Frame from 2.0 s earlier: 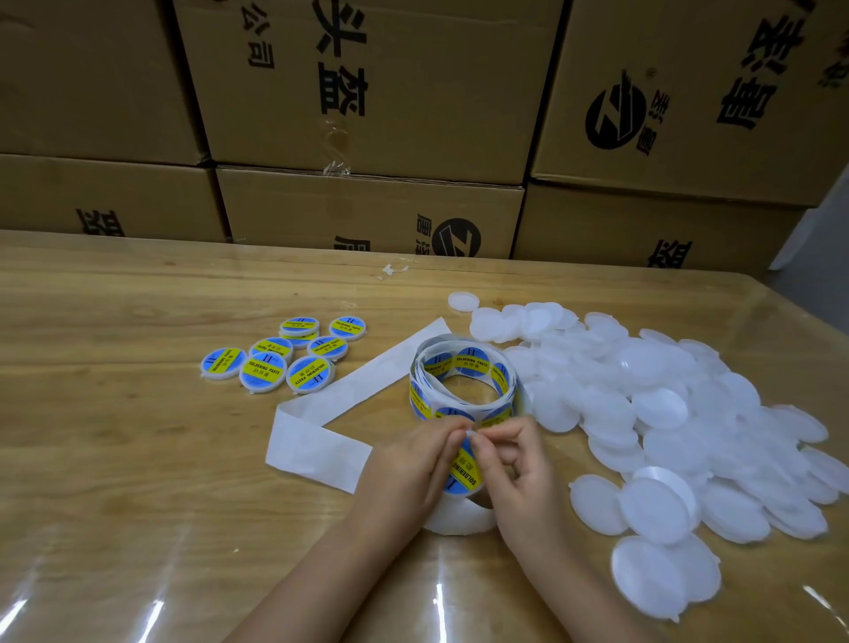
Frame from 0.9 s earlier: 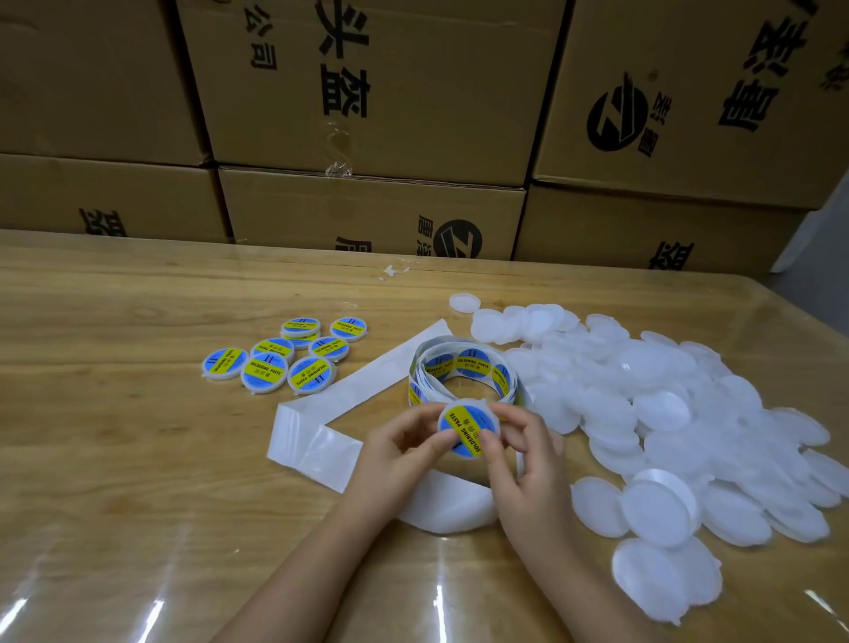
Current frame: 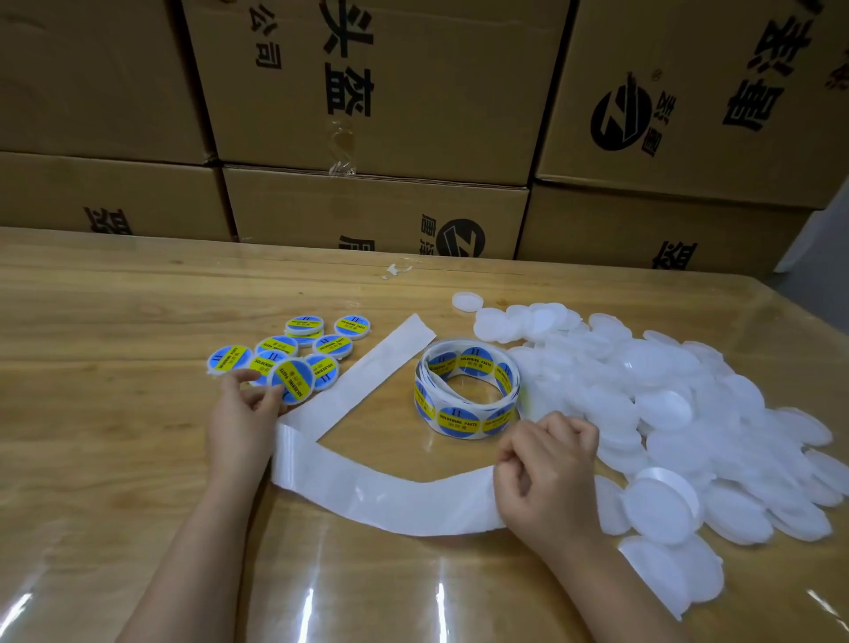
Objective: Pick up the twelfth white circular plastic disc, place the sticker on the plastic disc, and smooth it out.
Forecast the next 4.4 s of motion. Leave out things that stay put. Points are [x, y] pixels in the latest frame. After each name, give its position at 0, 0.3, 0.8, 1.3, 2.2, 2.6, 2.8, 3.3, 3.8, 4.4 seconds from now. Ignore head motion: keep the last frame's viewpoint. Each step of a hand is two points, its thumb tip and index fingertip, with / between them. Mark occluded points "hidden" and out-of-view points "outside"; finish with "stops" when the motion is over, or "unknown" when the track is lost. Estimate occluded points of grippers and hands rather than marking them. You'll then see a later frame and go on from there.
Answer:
round blue-yellow sticker: hidden hidden hidden hidden [478, 467] [449, 450] [451, 462] [448, 483] [435, 453] [462, 465]
left hand: [275, 386]/[259, 376] [278, 400]/[294, 384] [277, 381]/[288, 372] [416, 383]/[429, 371] [433, 480]/[434, 470] [373, 456]/[387, 418] [388, 455]/[421, 410] [427, 461]/[452, 417] [386, 423]/[427, 395] [431, 440]/[439, 422]
right hand: [522, 453]/[513, 463] [522, 452]/[510, 464] [514, 448]/[503, 459] [514, 435]/[498, 435] [537, 460]/[507, 426] [512, 451]/[503, 445] [514, 442]/[501, 450] [492, 477]/[483, 486] [515, 450]/[499, 457] [536, 453]/[523, 454]

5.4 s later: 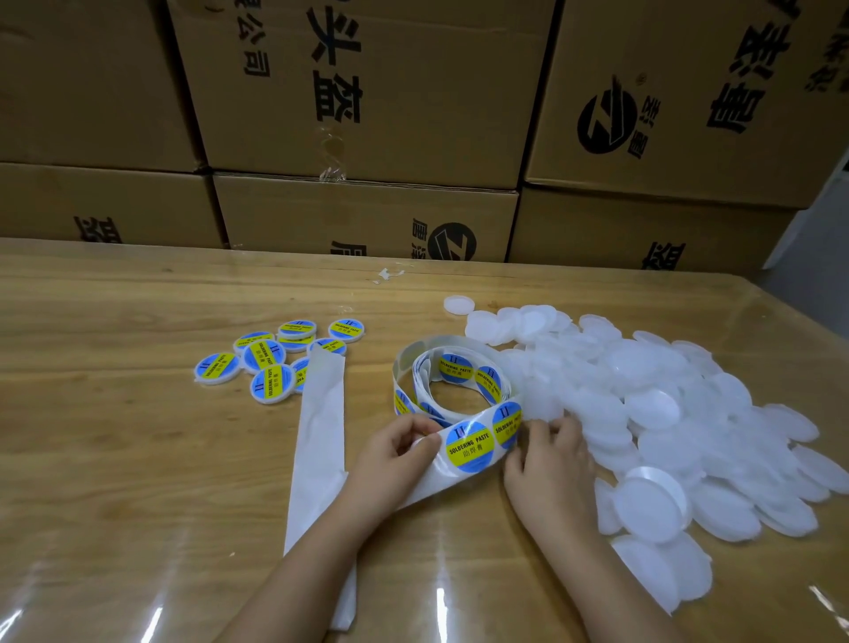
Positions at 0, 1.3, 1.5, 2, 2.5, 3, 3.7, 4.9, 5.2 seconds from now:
white plastic disc: hidden [534, 404] [543, 401] [502, 420] [446, 446] [428, 420] [450, 434] [443, 405] [453, 411]
round blue-yellow sticker: [470, 447] [472, 449] [468, 444] [463, 448] [468, 467] [433, 481] [423, 505] [480, 407] [467, 415]
left hand: [435, 436]/[444, 439] [437, 436]/[445, 444] [435, 432]/[439, 438] [437, 437]/[458, 446] [441, 417]/[434, 448] [411, 404]/[420, 432] [446, 432]/[432, 459] [432, 424]/[443, 436] [441, 430]/[456, 432]
right hand: [521, 448]/[527, 427] [549, 422]/[538, 399] [550, 412]/[553, 394] [522, 420]/[527, 398] [497, 431]/[471, 412] [459, 455]/[446, 460] [439, 472]/[411, 464] [497, 417]/[498, 402] [486, 421]/[485, 407]

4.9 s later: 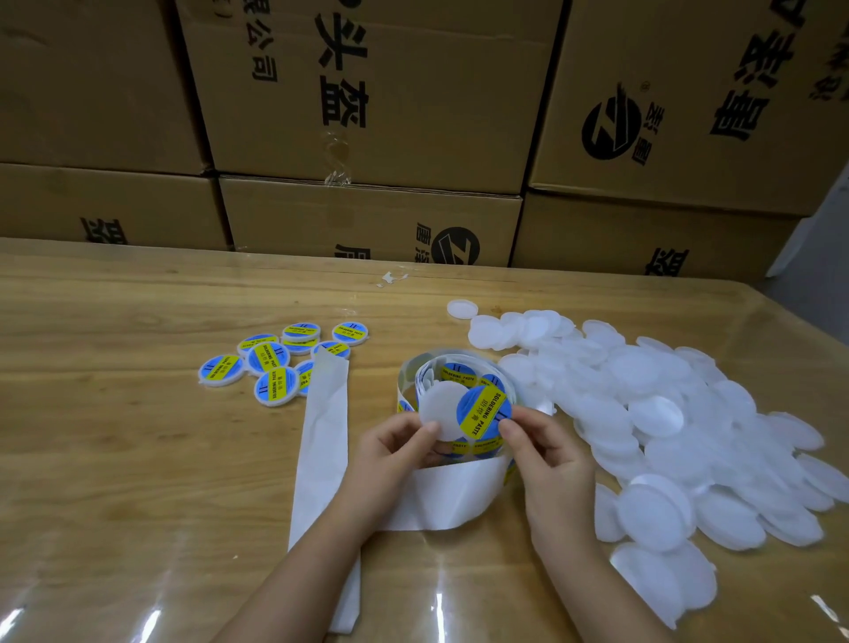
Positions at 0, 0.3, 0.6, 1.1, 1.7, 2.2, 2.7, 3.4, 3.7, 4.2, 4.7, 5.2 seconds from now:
white plastic disc: [447, 410] [458, 416] [461, 418] [463, 421] [462, 422] [465, 428] [454, 421] [447, 415] [460, 432] [453, 425] [441, 412] [443, 413]
round blue-yellow sticker: [484, 412] [471, 420] [471, 419] [468, 422] [466, 423] [467, 428] [455, 421] [449, 415] [461, 431] [453, 425] [441, 411] [443, 413]
left hand: [436, 428]/[446, 440] [445, 434]/[460, 437] [448, 437]/[464, 436] [452, 442]/[463, 438] [452, 440]/[462, 439] [452, 448]/[460, 451] [443, 430]/[449, 444] [432, 429]/[439, 442] [439, 426]/[442, 445] [434, 427]/[443, 440] [417, 411]/[431, 430] [424, 419]/[435, 429]
right hand: [501, 422]/[503, 407] [490, 426]/[490, 412] [488, 427]/[489, 416] [484, 430]/[486, 421] [482, 431]/[484, 421] [482, 440]/[486, 428] [507, 425]/[497, 392] [466, 441]/[441, 419] [462, 441]/[437, 414] [497, 421]/[474, 392] [462, 439]/[439, 415] [485, 430]/[458, 407]

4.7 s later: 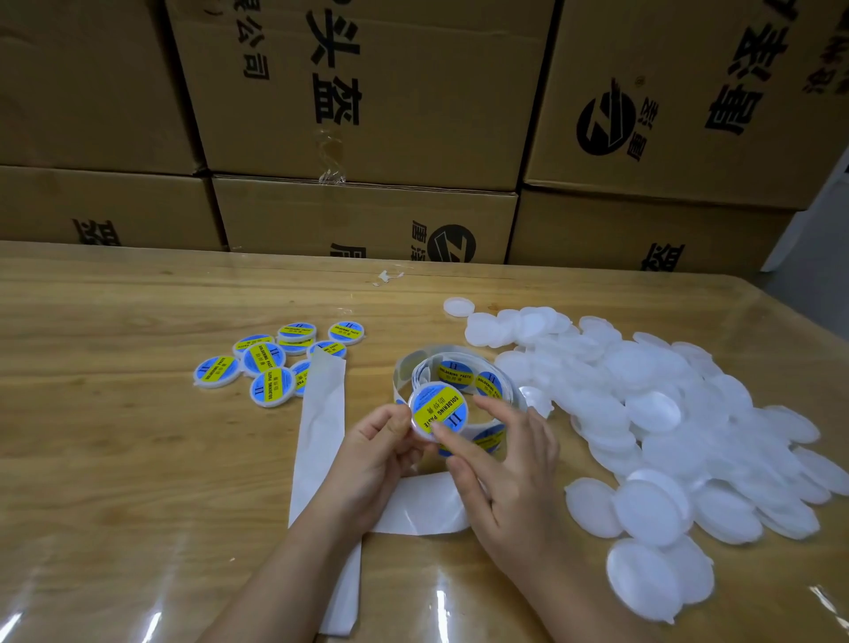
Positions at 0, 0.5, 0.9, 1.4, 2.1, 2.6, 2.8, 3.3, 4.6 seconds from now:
white plastic disc: [438, 411] [439, 411] [454, 440] [446, 414] [455, 443] [454, 441] [457, 444] [445, 411] [438, 446]
round blue-yellow sticker: [438, 410] [439, 411] [454, 440] [447, 414] [455, 443] [454, 441] [457, 444] [446, 411] [438, 446]
left hand: [413, 410]/[428, 429] [420, 418]/[431, 427] [434, 426]/[436, 449] [424, 416]/[433, 434] [434, 428]/[434, 451] [437, 432]/[437, 451] [442, 427]/[440, 453] [426, 416]/[440, 427] [442, 426]/[435, 445]
right hand: [458, 437]/[436, 414] [481, 429]/[454, 405] [480, 431]/[456, 397] [456, 444]/[430, 422] [483, 428]/[456, 400] [474, 431]/[454, 402] [461, 439]/[441, 412] [463, 439]/[462, 416] [438, 458]/[447, 408]

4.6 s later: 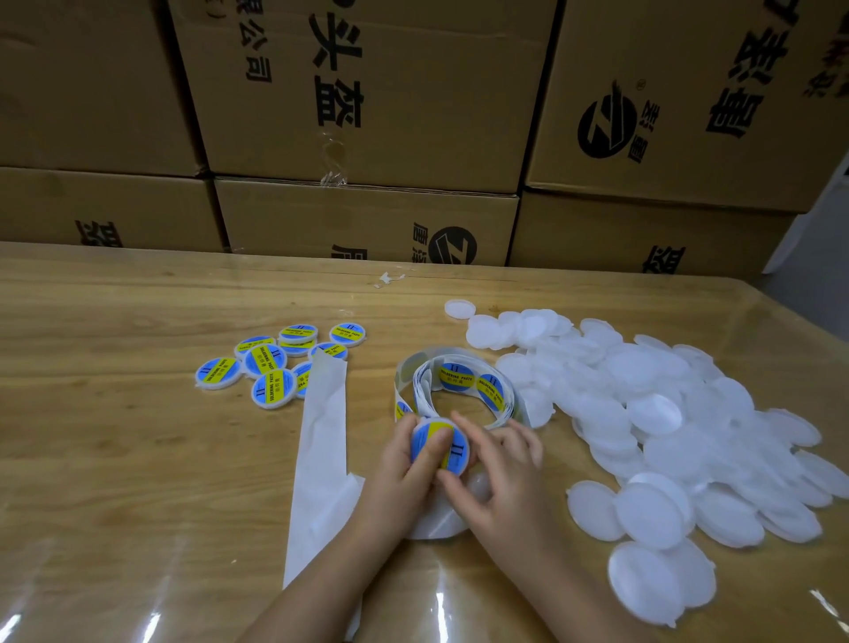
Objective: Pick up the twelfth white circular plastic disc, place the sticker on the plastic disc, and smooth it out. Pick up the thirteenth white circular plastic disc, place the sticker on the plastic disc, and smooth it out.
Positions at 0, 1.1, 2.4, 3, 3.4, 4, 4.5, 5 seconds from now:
white plastic disc: [439, 448] [437, 459] [458, 459] [446, 437] [462, 449] [336, 362] [291, 390] [292, 387]
round blue-yellow sticker: [439, 448] [439, 459] [459, 459] [446, 437] [462, 449] [336, 362] [291, 388] [292, 386]
left hand: [443, 429]/[436, 447] [431, 421]/[438, 450] [449, 436]/[434, 465] [431, 426]/[431, 443] [448, 440]/[439, 459] [323, 376]/[333, 373] [277, 397]/[263, 384] [302, 424]/[308, 423]
right hand: [439, 461]/[448, 411] [429, 470]/[445, 438] [487, 438]/[465, 417] [459, 448]/[460, 405] [490, 435]/[474, 423] [427, 493]/[437, 435] [452, 467]/[460, 468] [458, 464]/[462, 468]

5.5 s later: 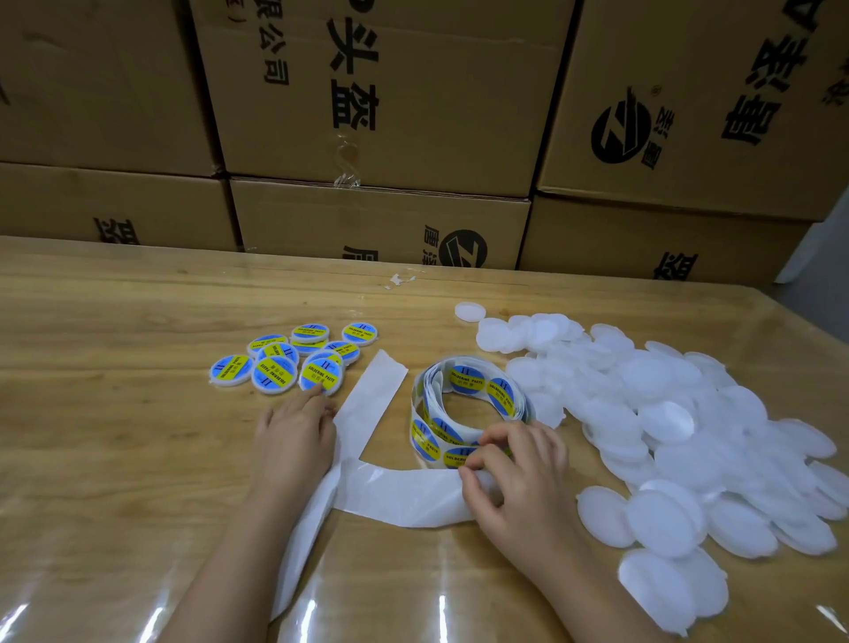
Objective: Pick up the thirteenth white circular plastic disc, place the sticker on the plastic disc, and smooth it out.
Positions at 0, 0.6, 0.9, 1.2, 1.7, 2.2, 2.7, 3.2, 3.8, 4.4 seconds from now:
white plastic disc: [606, 516] [606, 516] [606, 516] [606, 516] [606, 516] [606, 516] hidden hidden [490, 458] [450, 457]
left hand: [318, 414]/[330, 402] [475, 455]/[480, 450] [471, 445]/[478, 447] [475, 466]/[472, 438] [432, 430]/[397, 463] [466, 460]/[463, 467] [449, 449]/[461, 459] [448, 448]/[458, 458] [452, 444]/[465, 456] [439, 429]/[436, 454]
right hand: [470, 463]/[474, 469] [488, 456]/[487, 452] [481, 446]/[490, 460] [506, 433]/[500, 451] [532, 422]/[509, 452] [523, 430]/[527, 457] [578, 508]/[585, 477] [574, 467]/[555, 432] [529, 457]/[504, 459] [489, 456]/[469, 431]

